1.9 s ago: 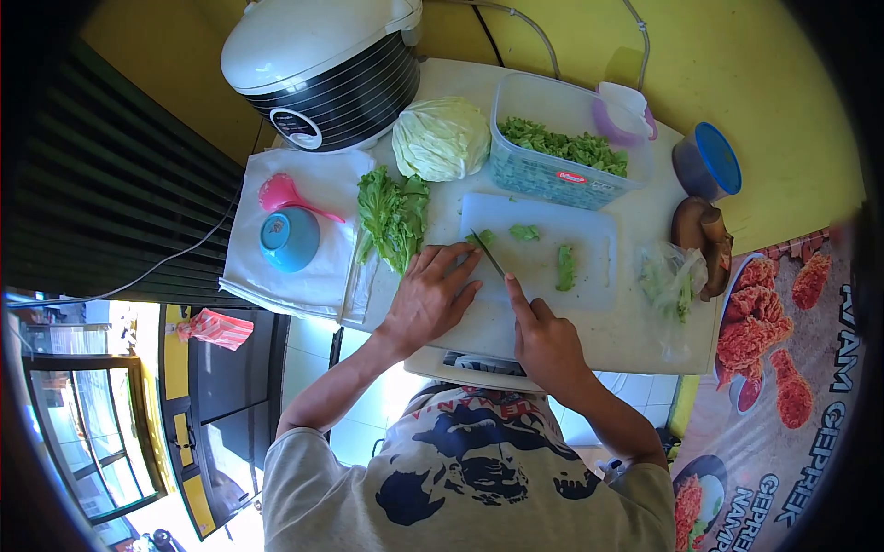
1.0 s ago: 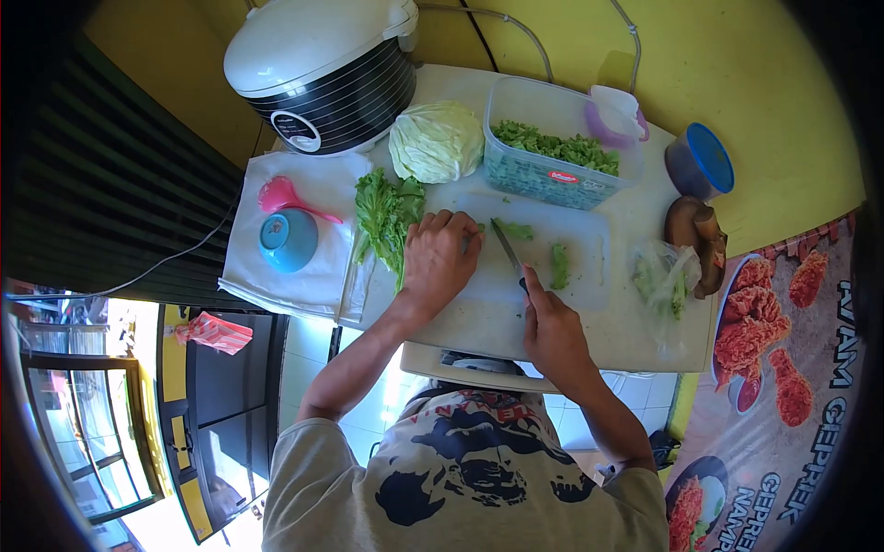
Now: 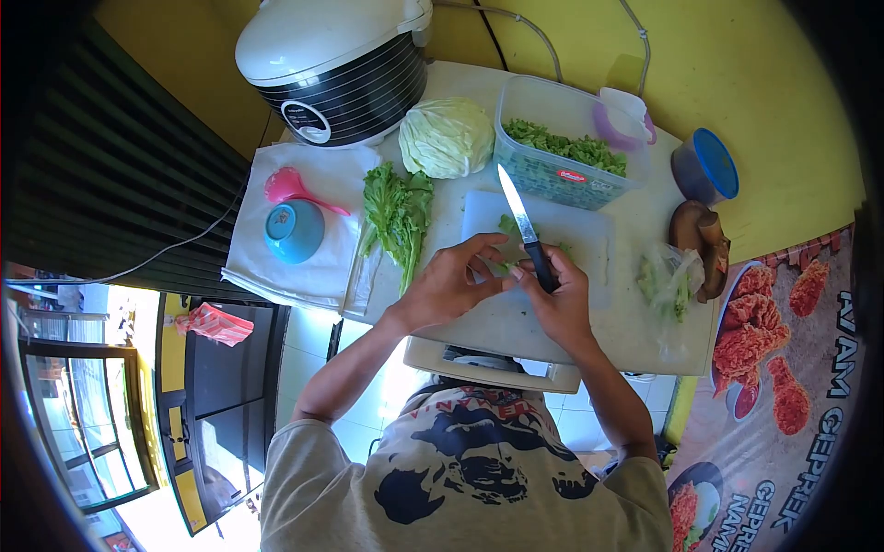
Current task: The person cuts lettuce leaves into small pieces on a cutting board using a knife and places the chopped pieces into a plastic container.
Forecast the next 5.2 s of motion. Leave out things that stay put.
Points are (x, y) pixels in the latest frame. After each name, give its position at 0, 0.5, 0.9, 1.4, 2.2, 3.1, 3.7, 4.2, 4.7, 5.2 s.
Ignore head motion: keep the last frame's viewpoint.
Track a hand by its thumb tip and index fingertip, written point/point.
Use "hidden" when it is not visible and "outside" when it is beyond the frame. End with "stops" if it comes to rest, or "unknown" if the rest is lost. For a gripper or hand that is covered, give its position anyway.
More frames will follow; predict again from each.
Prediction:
black-handled knife: (526, 230) (513, 228) (513, 279) (517, 289) (527, 275) (544, 271) (559, 277) (566, 272) (581, 268) (594, 269)
small lettuce strip: (507, 266) (497, 255) (487, 255) (491, 253) (483, 253) (510, 242) (527, 236) (529, 241) (549, 223) hidden
small lettuce strip: (510, 226) (510, 226) (510, 226) (510, 226) (510, 226) (527, 233) hidden hidden hidden hidden
left hand: (503, 283)/(505, 240) (483, 262)/(480, 234) (479, 262)/(477, 235) (479, 263)/(470, 224) (475, 260)/(477, 236) (513, 241)/(520, 224) (514, 229)/(515, 221) (525, 248)/(541, 227) (536, 222)/(552, 218) (543, 130)/(561, 116)
right hand: (514, 271)/(522, 251) (515, 261)/(522, 235) (530, 326)/(526, 283) (537, 340)/(530, 294) (544, 323)/(543, 279) (560, 311)/(557, 276) (572, 316)/(575, 286) (576, 314)/(581, 282) (588, 307)/(594, 276) (595, 308)/(606, 274)

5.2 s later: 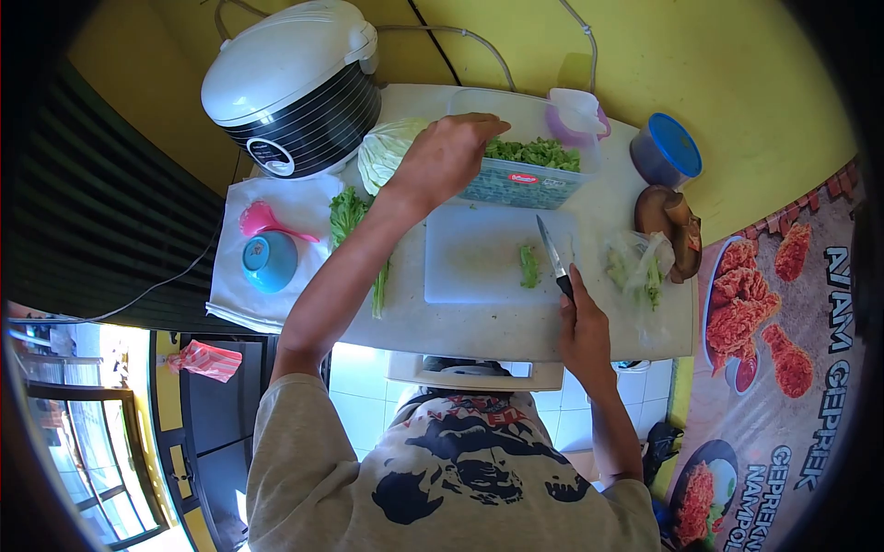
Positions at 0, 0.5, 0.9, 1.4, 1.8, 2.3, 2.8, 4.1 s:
black-handled knife: (558, 265) (568, 262) (542, 237) (499, 228) (512, 247) (501, 291) (500, 284) (497, 276)
small lettuce strip: (529, 265) (529, 271) (516, 266) (470, 256) (468, 263) (464, 261) stops
left hand: (488, 138)/(504, 122) (526, 263)/(528, 251) (512, 266)/(518, 251) (465, 267)/(473, 251) (454, 275)/(461, 257) (456, 286)/(454, 258) (459, 293)/(453, 257) (462, 298)/(458, 252)
right hand: (564, 303)/(571, 268) (567, 294)/(578, 271) (516, 276)/(525, 247) (490, 264)/(493, 256) (514, 277)/(513, 252) (523, 340)/(517, 296) (518, 335)/(514, 287) (518, 321)/(510, 278)

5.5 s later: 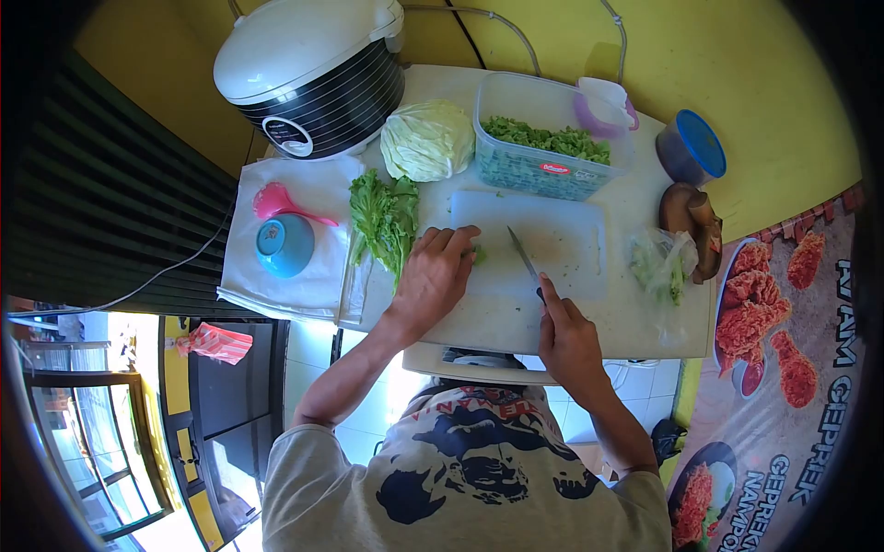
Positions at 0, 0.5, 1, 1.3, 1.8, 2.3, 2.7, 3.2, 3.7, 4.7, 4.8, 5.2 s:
black-handled knife: (532, 269) (531, 279) (518, 282) (516, 281) (520, 273) (513, 268) (510, 264) (526, 241) (521, 220) (519, 215) (517, 218) (511, 219)
small lettuce strip: (478, 254) (492, 251) (488, 251) (485, 246) (481, 249) (482, 246) (480, 243) (489, 253) (503, 256) (501, 258) (498, 256) (493, 252)
left hand: (470, 258)/(475, 233) (483, 245)/(488, 223) (472, 247)/(473, 227) (472, 248)/(469, 227) (475, 248)/(467, 211) (477, 256)/(460, 220) (474, 258)/(458, 242) (482, 257)/(479, 247) (494, 269)/(494, 237) (490, 264)/(492, 254) (485, 262)/(487, 253) (480, 253)/(477, 247)
right hand: (543, 317)/(545, 273) (544, 325)/(544, 281) (536, 328)/(530, 286) (538, 327)/(529, 285) (556, 309)/(536, 273) (552, 305)/(530, 271) (545, 302)/(524, 267) (525, 283)/(533, 263) (512, 261)/(517, 264) (511, 259)/(518, 262) (509, 257)/(516, 260) (506, 252)/(513, 253)

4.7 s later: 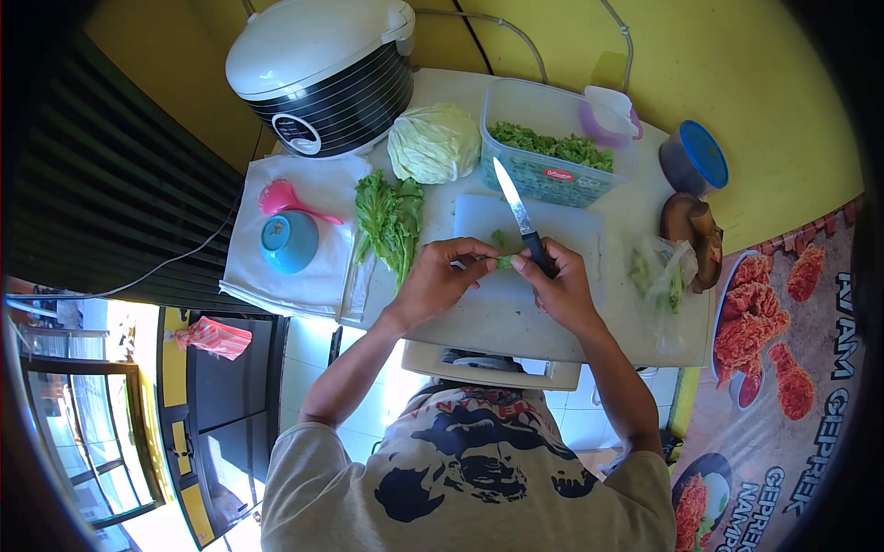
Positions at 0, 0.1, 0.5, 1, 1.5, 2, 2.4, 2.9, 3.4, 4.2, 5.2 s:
black-handled knife: (522, 219) (519, 222) (514, 223) (525, 258) (530, 274) (528, 271) (510, 279) (508, 274) (526, 263) (564, 252) (571, 258)
small lettuce strip: (503, 261) (500, 259) (496, 255) (491, 248) (495, 242) (491, 241) (482, 242) (485, 240) (487, 240) hidden hidden
left hand: (492, 267)/(494, 257) (487, 265)/(489, 256) (483, 255)/(479, 249) (477, 268)/(476, 245) (493, 253)/(484, 244) (481, 242)/(476, 233) (474, 247)/(471, 238) (473, 246)/(472, 237) (476, 245)/(473, 230) (521, 250)/(524, 243) (482, 177)/(484, 162)
right hand: (513, 262)/(519, 265) (511, 260)/(517, 263) (508, 256)/(515, 257) (539, 305)/(538, 262) (546, 315)/(542, 275) (546, 317)/(542, 274) (528, 329)/(524, 281) (524, 333)/(520, 280) (542, 314)/(539, 269) (571, 291)/(574, 254) (573, 287)/(581, 257)

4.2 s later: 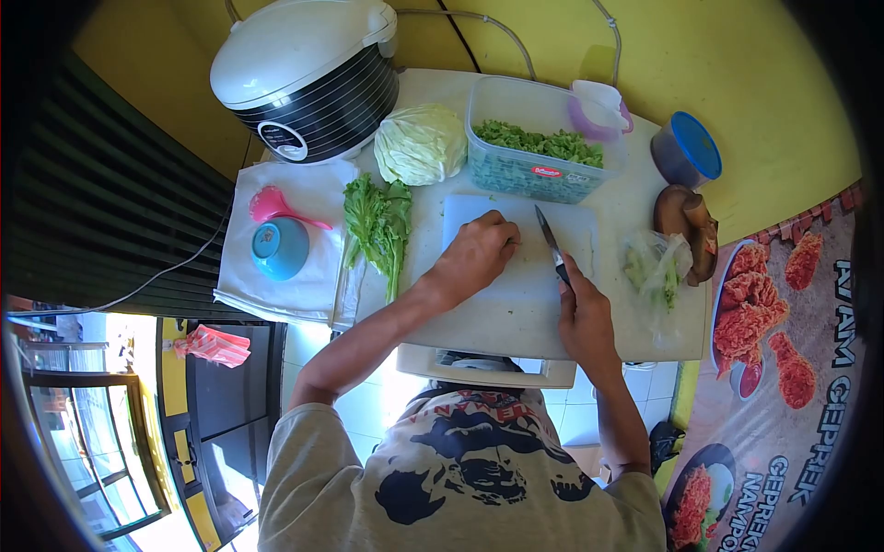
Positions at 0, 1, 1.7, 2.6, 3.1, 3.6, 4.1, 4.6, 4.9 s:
black-handled knife: (555, 250) (563, 256) (563, 255) (555, 253) (565, 255) (566, 258) (544, 259) (567, 249) (600, 239)
whole lettuce leaf: hidden hidden hidden (369, 230) (392, 200) (492, 274) (488, 265) stops
left hand: (512, 249)/(514, 242) (467, 177)/(469, 162) (488, 193)/(514, 174) (398, 269)/(380, 267) (367, 230)/(375, 234) (459, 266)/(471, 270) (495, 275)/(506, 259) (501, 284)/(505, 262) (499, 274)/(507, 260)
right hand: (563, 289)/(565, 252) (566, 285)/(573, 254) (567, 283)/(570, 251) (561, 278)/(563, 261) (567, 280)/(569, 260) (527, 283)/(542, 237) (507, 288)/(512, 280) (518, 272)/(519, 260) (557, 258)/(557, 254)

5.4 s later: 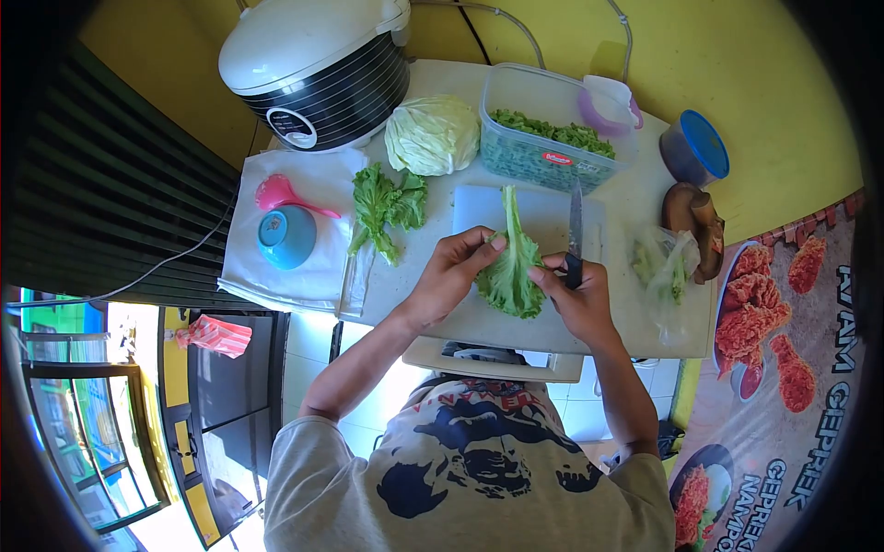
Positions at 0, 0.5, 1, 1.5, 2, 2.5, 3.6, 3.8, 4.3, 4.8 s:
black-handled knife: (575, 237) (596, 228) (595, 231) (577, 236) (558, 219) (561, 230) (550, 247) (552, 257) (544, 266) (541, 264)
whole lettuce leaf: (512, 257) (520, 235) (525, 261) (506, 279) (515, 247) (507, 235) stops
left hand: (505, 252)/(511, 247) (506, 254)/(518, 230) (515, 272)/(525, 236) (514, 265)/(509, 258) (508, 231)/(512, 218) (498, 263)/(510, 235) (490, 265)/(516, 246) (489, 269)/(516, 245) (490, 275)/(520, 243) (491, 275)/(523, 240)
right hand: (530, 273)/(531, 274) (555, 248)/(550, 252) (550, 257)/(544, 262) (533, 273)/(533, 266) (538, 251)/(547, 227) (545, 248)/(539, 230) (544, 274)/(548, 249) (554, 295)/(563, 251) (553, 321)/(554, 269) (550, 328)/(550, 272)

